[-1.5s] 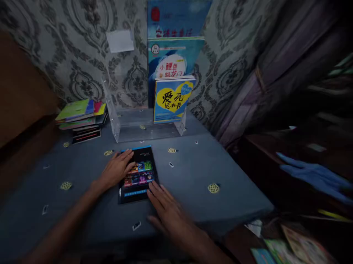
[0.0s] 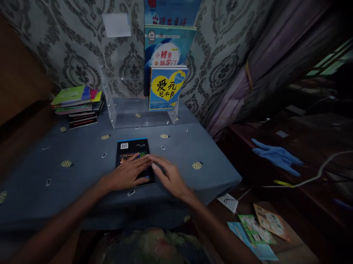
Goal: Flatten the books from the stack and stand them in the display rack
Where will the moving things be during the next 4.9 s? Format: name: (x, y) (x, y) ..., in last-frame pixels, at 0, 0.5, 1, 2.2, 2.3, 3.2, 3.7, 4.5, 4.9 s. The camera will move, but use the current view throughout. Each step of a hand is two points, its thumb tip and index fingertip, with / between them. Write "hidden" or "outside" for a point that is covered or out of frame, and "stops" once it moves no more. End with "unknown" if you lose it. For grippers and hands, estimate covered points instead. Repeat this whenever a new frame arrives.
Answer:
blue Earth book with black back cover: (135, 161) (134, 163) (134, 164) (134, 191) (133, 189) (136, 158) (136, 159) (137, 155) (137, 154)
left hand: (150, 180)/(155, 163) (146, 181)/(155, 174) (148, 181)/(156, 174) (131, 189)/(132, 172) (124, 185)/(130, 173) (126, 157)/(126, 145) (122, 146)/(125, 132) (126, 143)/(128, 137) (128, 161)/(132, 147)
right hand: (152, 165)/(144, 156) (119, 173)/(111, 168) (130, 152)/(128, 141) (155, 201)/(142, 196) (154, 199)/(142, 193) (147, 147)/(148, 147) (128, 152)/(125, 143) (143, 142)/(140, 136) (143, 142)/(139, 136)

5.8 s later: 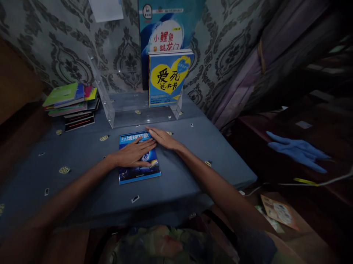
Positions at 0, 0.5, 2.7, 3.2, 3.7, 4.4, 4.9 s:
blue Earth book with black back cover: (139, 156) (138, 157) (146, 131) (168, 82) (170, 91) (167, 100) (167, 100)
left hand: (151, 166)/(158, 145) (159, 202)/(173, 173) (130, 129)/(123, 111) (148, 89)/(140, 68) (153, 94)/(152, 80) (153, 93)/(150, 96) (152, 91)/(147, 93)
right hand: (148, 131)/(143, 127) (145, 139)/(142, 134) (165, 125)/(174, 97) (192, 80)/(205, 44) (185, 87)/(193, 66) (183, 99)/(182, 86) (182, 99)/(181, 86)

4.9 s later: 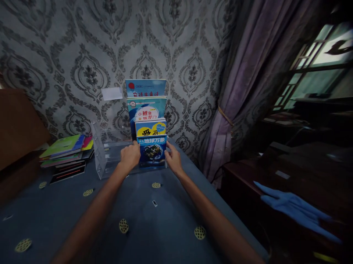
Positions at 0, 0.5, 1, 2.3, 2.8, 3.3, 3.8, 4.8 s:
lime green book: (61, 145) (61, 145) (61, 145) (61, 145) (55, 146) (60, 145) (63, 144) (72, 210)
left hand: (138, 145)/(135, 146) (138, 148)/(135, 149) (140, 152)/(136, 154) unknown
right hand: (165, 151)/(163, 140) (166, 151)/(163, 141) (168, 154)/(165, 144) (161, 173)/(160, 165) (123, 199)/(118, 199) (120, 201)/(114, 204) (120, 201)/(113, 205) (119, 205)/(111, 208)

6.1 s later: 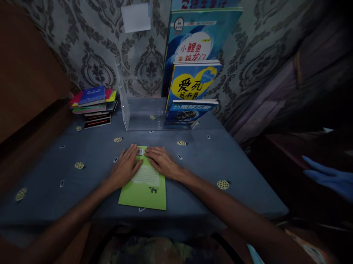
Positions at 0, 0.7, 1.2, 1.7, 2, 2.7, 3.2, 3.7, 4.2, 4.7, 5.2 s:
lime green book: (145, 177) (144, 174) (144, 174) (145, 174) (145, 173) (146, 174) (146, 174) (145, 174) (145, 173) (146, 172) (146, 164)
left hand: (141, 161)/(140, 148) (138, 159)/(138, 147) (138, 159)/(139, 148) (145, 160)/(148, 150) (151, 160)/(155, 150) (159, 159)/(163, 149) (159, 159)/(163, 150) (159, 162)/(164, 153) (161, 170)/(167, 162) (166, 210)/(172, 180) (165, 193)/(168, 170)
right hand: (148, 159)/(141, 157) (159, 153)/(153, 150) (161, 151)/(156, 146) (164, 149)/(157, 145) (165, 149)/(158, 139) (165, 149)/(158, 138) (165, 149)/(156, 137) (164, 149)/(156, 140) (164, 149)/(156, 142) stops

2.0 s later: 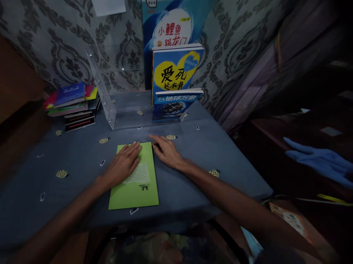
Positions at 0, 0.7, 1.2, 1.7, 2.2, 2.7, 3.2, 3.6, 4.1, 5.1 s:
lime green book: (134, 174) (135, 174) (135, 175) (134, 175) (134, 173) (135, 172) (134, 164) (134, 157) stops
left hand: (140, 159)/(143, 147) (148, 157)/(152, 145) (148, 157)/(152, 146) (148, 159)/(153, 150) (151, 169)/(157, 159) (157, 210)/(162, 177) (156, 191)/(158, 167) (155, 180)/(156, 162) (142, 151)/(146, 144) (124, 148)/(122, 139)

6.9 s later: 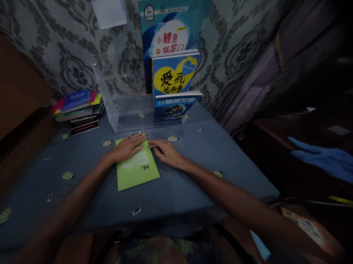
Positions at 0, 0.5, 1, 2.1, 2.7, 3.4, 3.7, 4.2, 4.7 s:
left hand: (144, 147)/(148, 137) (145, 153)/(152, 142) (145, 157)/(152, 147) (148, 162)/(155, 154) (151, 174)/(159, 165) (154, 193)/(165, 178) unknown

